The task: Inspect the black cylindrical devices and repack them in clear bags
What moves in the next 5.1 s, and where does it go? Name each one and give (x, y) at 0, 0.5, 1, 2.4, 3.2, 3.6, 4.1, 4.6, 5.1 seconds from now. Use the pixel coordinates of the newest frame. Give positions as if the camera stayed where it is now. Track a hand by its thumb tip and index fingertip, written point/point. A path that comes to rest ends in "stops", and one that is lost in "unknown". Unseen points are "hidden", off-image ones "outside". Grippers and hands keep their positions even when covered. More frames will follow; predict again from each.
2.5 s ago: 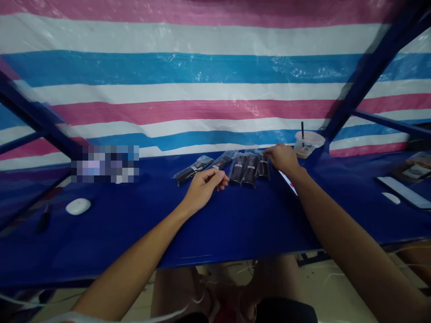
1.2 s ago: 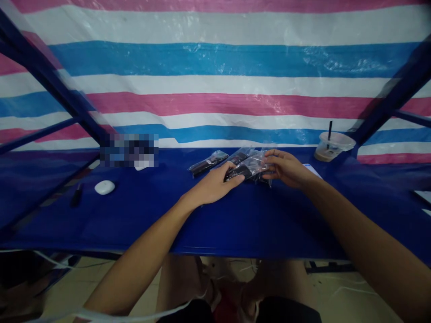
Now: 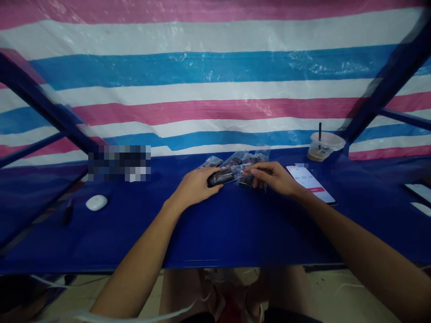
black cylindrical device: (226, 177) (233, 184) (247, 163) (231, 171) (231, 174) (231, 174) (227, 171) (225, 167) (225, 166)
clear plastic bag: (232, 175) (235, 180) (229, 171) (220, 197) stops
left hand: (221, 185)/(225, 170) (230, 194)/(234, 177) (217, 186)/(223, 172) (219, 178)/(220, 164) (220, 182)/(221, 168) (219, 182)/(221, 169) (214, 179)/(215, 166) (207, 175)/(208, 164) (206, 174)/(207, 163)
right hand: (250, 171)/(243, 174) (254, 163)/(236, 186) (269, 148)/(266, 149) (251, 169)/(248, 163) (247, 172)/(247, 167) (249, 172)/(246, 167) (250, 177)/(243, 163) (253, 172)/(248, 158) (257, 168)/(253, 154)

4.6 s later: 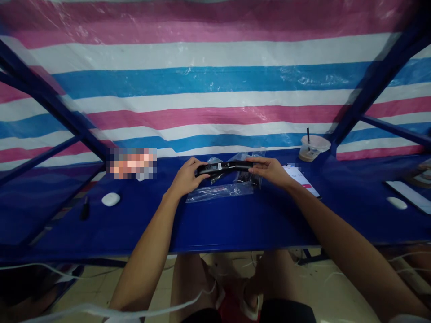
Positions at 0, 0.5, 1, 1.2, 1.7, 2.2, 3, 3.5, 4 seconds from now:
black cylindrical device: (224, 167) (225, 166) (226, 168) (226, 168) (226, 169) (226, 169) (230, 171) (239, 173) (234, 174)
left hand: (208, 174)/(209, 165) (207, 174)/(208, 164) (208, 175)/(208, 165) (208, 175)/(209, 166) (208, 176)/(209, 166) (208, 175)/(209, 165) (219, 178)/(219, 166) (229, 182)/(229, 168) (230, 180)/(233, 162)
right hand: (248, 171)/(245, 159) (252, 168)/(249, 156) (249, 172)/(248, 167) (249, 172)/(247, 166) (250, 175)/(246, 156) (250, 175)/(245, 158) (246, 164)/(247, 167) (243, 169)/(254, 170) (241, 177)/(245, 184)

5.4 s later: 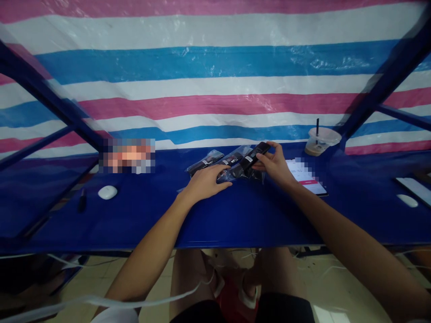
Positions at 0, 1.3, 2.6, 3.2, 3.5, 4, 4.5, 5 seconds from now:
black cylindrical device: (248, 161) (236, 181) (228, 208) (230, 209) (230, 203) (233, 204) (238, 201) (242, 200)
clear plastic bag: (214, 180) (224, 226) (227, 215) (229, 207) (231, 201) (234, 203) (238, 200) (242, 198)
left hand: (231, 184)/(231, 167) (233, 175)/(232, 180) (230, 169)/(227, 164) (233, 171)/(234, 171) (232, 171)/(230, 172) (230, 173)/(231, 176) stops
right hand: (255, 154)/(266, 144) (244, 163)/(243, 156) (236, 179)/(235, 176) (239, 171)/(238, 171) (238, 176)/(233, 171) (239, 175)/(235, 175) (232, 179)/(244, 178) (236, 189)/(241, 177)

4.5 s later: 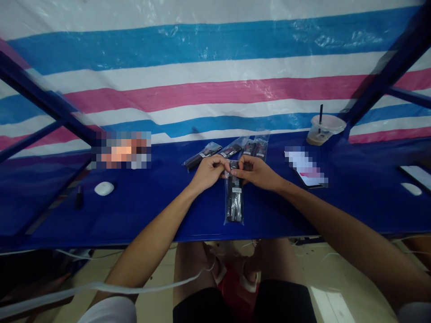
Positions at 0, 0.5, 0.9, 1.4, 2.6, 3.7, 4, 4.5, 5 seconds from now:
black cylindrical device: (235, 195) (240, 193) (264, 160) (271, 159) (258, 159) (259, 155) stops
clear plastic bag: (235, 194) (239, 191) (263, 158) (271, 157) (260, 156) (260, 148) stops
black cylindrical device: (260, 149) (260, 149) (260, 149) (260, 149) (246, 160) (236, 163) (218, 171) (221, 171) (224, 166)
clear plastic bag: (261, 147) (261, 147) (261, 147) (261, 147) (248, 157) (238, 161) (224, 169) (227, 168) (230, 163)
bagged black device: (232, 150) (232, 150) (232, 150) (232, 150) (221, 152) (219, 148) stops
bagged black device: (249, 149) (249, 149) (249, 149) (249, 149) (236, 157) (230, 152) stops
left hand: (230, 165)/(229, 172) (230, 165)/(229, 171) (227, 162)/(231, 158) (227, 165)/(230, 163) (221, 160)/(217, 148) (228, 175)/(229, 164) (212, 182)/(212, 169) (214, 180)/(218, 168) (220, 177)/(224, 164)
right hand: (230, 172)/(242, 171) (234, 182)/(239, 170) (260, 150)/(268, 138) (268, 150)/(270, 149) (245, 171)/(245, 154) (235, 183)/(231, 182) (243, 175)/(242, 176) (243, 162)/(244, 161) (247, 151)/(246, 156)

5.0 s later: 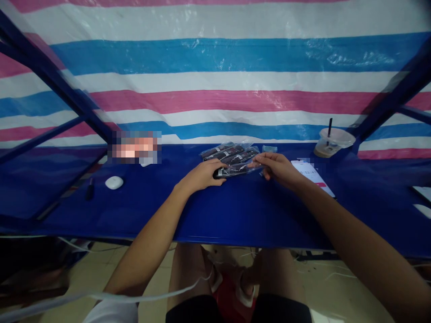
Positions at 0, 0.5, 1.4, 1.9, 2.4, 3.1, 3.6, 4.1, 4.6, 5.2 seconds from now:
black cylindrical device: (233, 170) (234, 170) (242, 163) (263, 152) (282, 170) (246, 173) (238, 161) (240, 168) stops
left hand: (225, 180)/(231, 168) (227, 179)/(231, 165) (224, 178)/(227, 166) (223, 177)/(227, 166) (230, 181)/(232, 161) (231, 175)/(226, 160) (223, 168)/(221, 155) (231, 174)/(241, 164) (231, 173)/(241, 162) (230, 173)/(245, 163)
right hand: (255, 157)/(253, 162) (255, 154)/(245, 167) (265, 153)/(265, 154) (283, 139)/(292, 140) (269, 143)/(273, 147) (252, 168)/(251, 168) (256, 161)/(255, 156) (251, 166)/(250, 161) (246, 167)/(248, 161) (248, 167)/(246, 159)

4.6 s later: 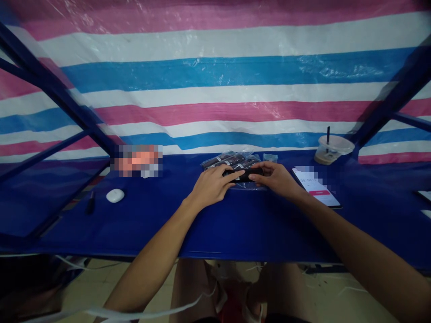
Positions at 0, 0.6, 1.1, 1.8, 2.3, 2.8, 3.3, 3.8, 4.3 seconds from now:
black cylindrical device: (242, 175) (243, 175) (238, 173) (232, 171) (236, 170) stops
left hand: (233, 183)/(243, 171) (233, 183)/(247, 173) (227, 181)/(237, 166) (224, 180)/(228, 167) (220, 177)/(224, 164) stops
right hand: (248, 177)/(250, 170) (251, 177)/(248, 169) (255, 179)/(248, 164) (260, 167)/(255, 160) (261, 163)/(259, 169) (261, 168)/(255, 161) (257, 179)/(252, 164) stops

